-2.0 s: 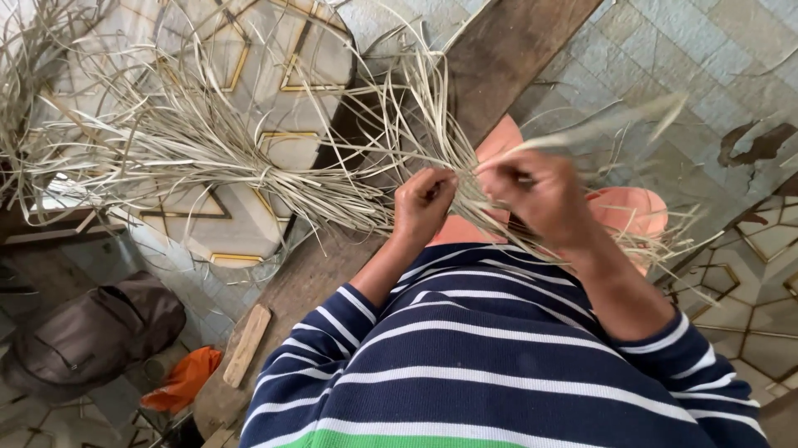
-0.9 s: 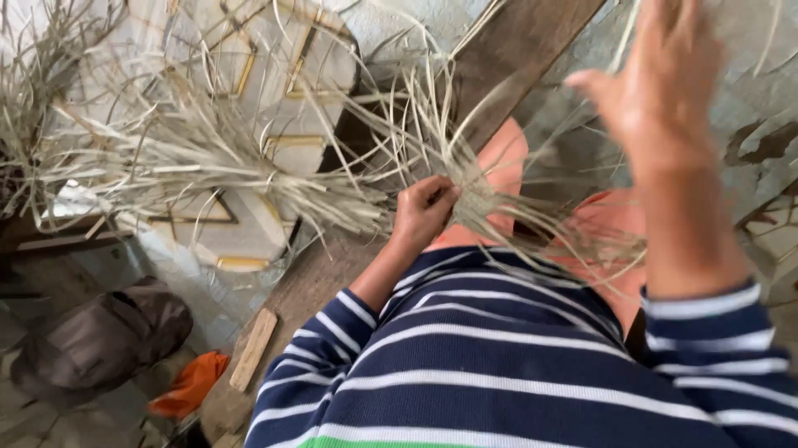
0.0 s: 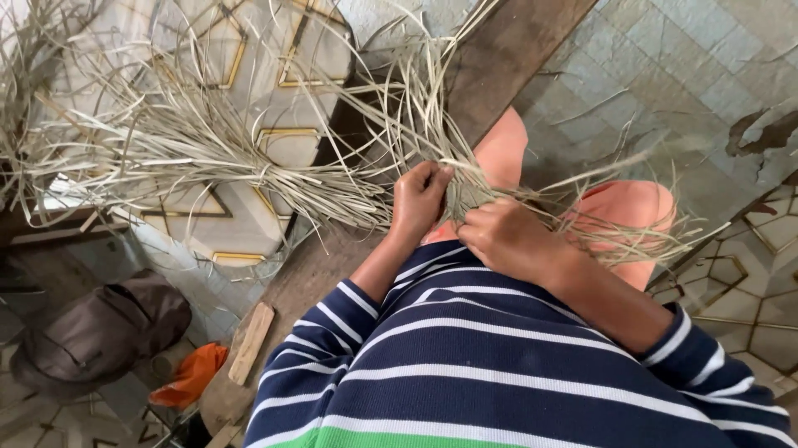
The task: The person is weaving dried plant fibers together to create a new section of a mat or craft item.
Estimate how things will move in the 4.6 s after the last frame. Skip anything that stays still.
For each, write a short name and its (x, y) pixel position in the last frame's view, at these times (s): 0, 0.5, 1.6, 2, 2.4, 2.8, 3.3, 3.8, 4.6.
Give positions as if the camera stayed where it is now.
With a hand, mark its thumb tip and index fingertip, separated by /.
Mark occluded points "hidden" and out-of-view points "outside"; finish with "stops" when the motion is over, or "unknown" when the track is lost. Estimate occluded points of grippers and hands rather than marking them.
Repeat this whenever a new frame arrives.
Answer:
partly woven dried fiber piece: (469, 189) (483, 191) (530, 170) (519, 244) (493, 186) (500, 161) (490, 171) (480, 166) (490, 171)
left hand: (451, 172)/(448, 186) (471, 181)/(453, 191) (482, 254)/(482, 200) (524, 153)/(518, 105) outside (340, 135)/(344, 124) (466, 156)/(451, 156) (462, 150)/(447, 153) (477, 169)/(455, 170)
right hand: (462, 235)/(476, 240) (511, 184)/(520, 173) (579, 206)/(568, 166) (590, 298)/(572, 277) (534, 224)/(527, 200) (510, 202)/(533, 187) (510, 199)/(517, 155) (467, 194)/(479, 186) (472, 202)/(474, 180)

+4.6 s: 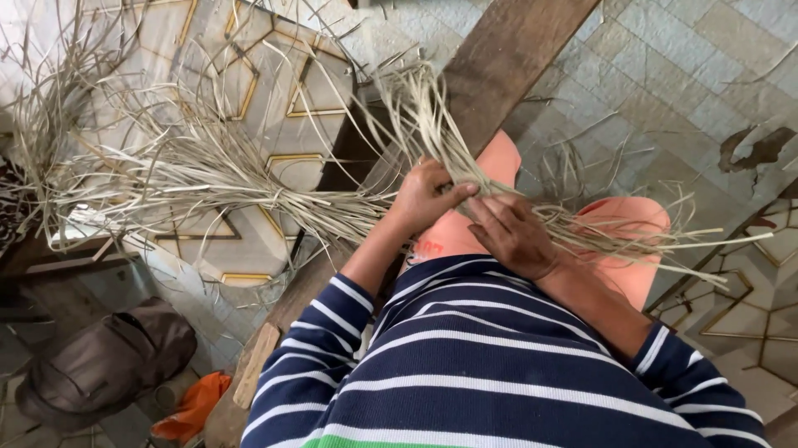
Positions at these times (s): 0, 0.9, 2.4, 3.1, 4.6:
left hand: (471, 192)/(451, 193) (482, 188)/(466, 203) (477, 181)/(470, 183) (459, 194)/(456, 187) (462, 199)/(453, 219)
right hand: (467, 223)/(468, 202) (491, 209)/(506, 175) (500, 199)/(497, 194) (489, 204)/(491, 207) (465, 240)/(477, 241)

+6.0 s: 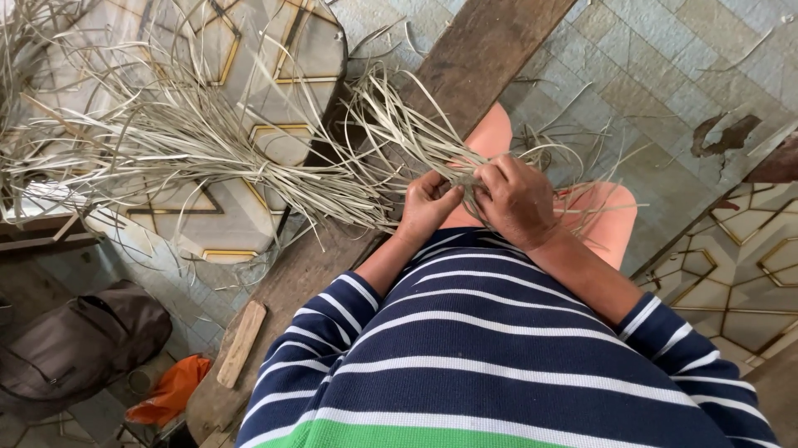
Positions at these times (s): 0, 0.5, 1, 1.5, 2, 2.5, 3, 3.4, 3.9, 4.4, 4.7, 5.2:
partly woven dried fiber piece: (468, 178) (471, 177) (477, 174) (473, 174) (474, 177) (479, 171) (485, 178) (485, 177) (473, 186) (480, 184) (473, 183) (473, 179)
left hand: (460, 190)/(454, 186) (459, 185)/(455, 185) (466, 172)/(451, 190) (474, 186)/(459, 181) (460, 181)/(458, 184) (477, 175)/(463, 175) (472, 173)/(459, 173) (476, 181)/(461, 155) (464, 191)/(452, 163) (473, 191)/(458, 163) (466, 189)/(451, 161) (474, 194)/(459, 169)
right hand: (474, 181)/(480, 177) (476, 194)/(481, 195) (463, 204)/(473, 201) (486, 187)/(489, 177) (482, 193)/(486, 188) (474, 205)/(476, 202) (496, 192)/(495, 184) (484, 210)/(474, 198) (488, 197)/(487, 187) (498, 175)/(495, 166) (496, 180)/(493, 173) (480, 175)/(490, 170)

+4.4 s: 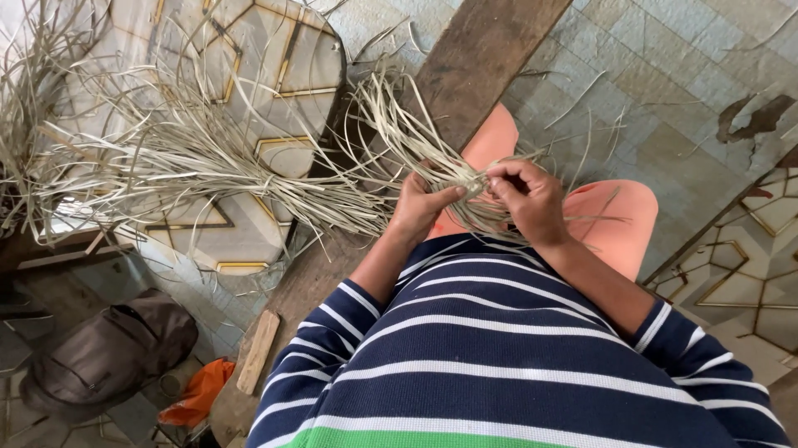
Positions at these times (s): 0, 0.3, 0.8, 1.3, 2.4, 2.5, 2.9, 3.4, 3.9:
partly woven dried fiber piece: (474, 189) (466, 189) (467, 184) (461, 180) (460, 182) (461, 183) (466, 180) (464, 167) (461, 165)
left hand: (467, 196)/(452, 168) (460, 194)/(445, 167) (470, 198)/(454, 174) (479, 201)/(459, 173) (474, 208)/(464, 169) (466, 208)/(464, 169) (451, 162)/(445, 180) (458, 138)/(446, 154) (454, 138)/(443, 158)
right hand: (490, 180)/(487, 171) (488, 185)/(484, 178) (473, 181)/(482, 175) (470, 178)/(484, 173) (452, 185)/(475, 170) (454, 183)/(478, 168) (455, 175)/(480, 158) (447, 203)/(460, 190) (451, 188)/(461, 190)

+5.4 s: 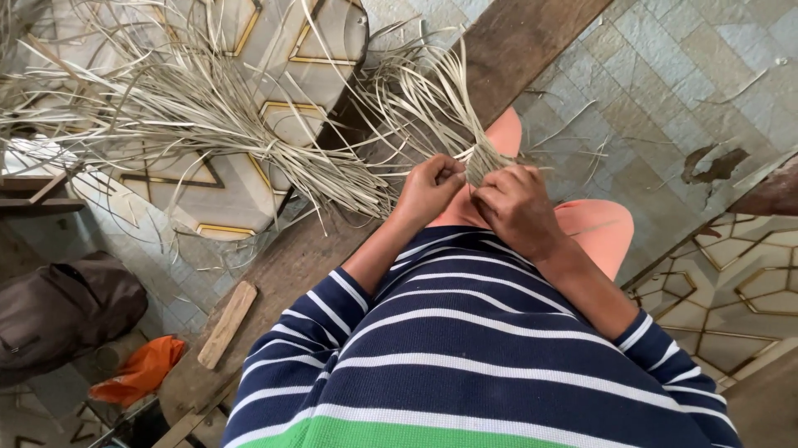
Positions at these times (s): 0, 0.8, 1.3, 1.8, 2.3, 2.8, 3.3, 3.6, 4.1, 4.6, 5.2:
partly woven dried fiber piece: (483, 164) (478, 164) (471, 162) (469, 162) (457, 165) (451, 160) (457, 160) (451, 159) (447, 161) (436, 138) (455, 160)
left hand: (462, 184)/(463, 174) (460, 177)/(460, 170) (443, 164)/(447, 174) (451, 180)/(452, 175) (443, 176)/(446, 175) (439, 176)/(440, 176) (445, 170)/(446, 163) (438, 159)/(438, 157) (439, 160)/(436, 156) (443, 158)/(446, 162) (450, 174)/(452, 163)
right hand: (473, 193)/(478, 194) (475, 189)/(475, 186) (475, 192)/(471, 187) (468, 179)/(464, 173) (426, 108)/(413, 110) (443, 160)/(440, 155) (449, 151)/(433, 140) (445, 143)/(435, 142) (413, 150)/(416, 146) (419, 182)/(421, 176) (458, 163)/(452, 156)

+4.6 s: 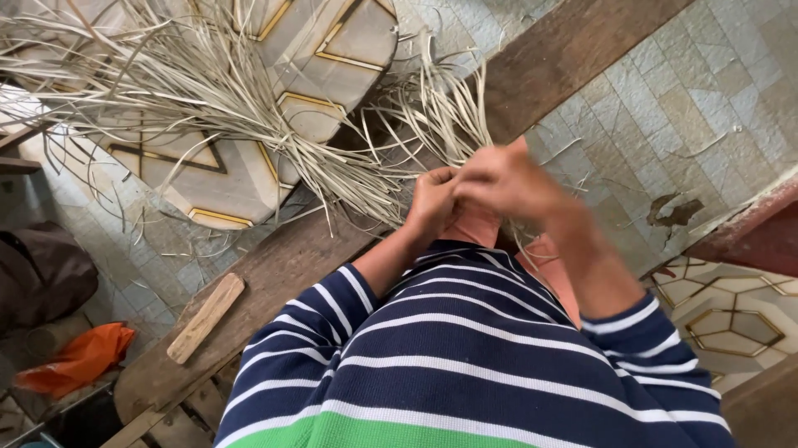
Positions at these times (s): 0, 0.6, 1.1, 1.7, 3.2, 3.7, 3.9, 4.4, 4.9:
partly woven dried fiber piece: (471, 156) (487, 179) (485, 181) (484, 181) (480, 179) (486, 181) stops
left hand: (468, 176)/(469, 179) (475, 192)/(478, 182) (473, 187)/(472, 183) (472, 187)/(472, 180) (467, 184)/(470, 180) stops
right hand: (457, 196)/(459, 190) (493, 183)/(489, 176) (495, 187)/(483, 172) (472, 175)/(476, 172) (470, 163)/(473, 162) (471, 175)/(461, 159) (474, 174)/(464, 161) (476, 165)/(473, 167) (478, 169)/(478, 162)

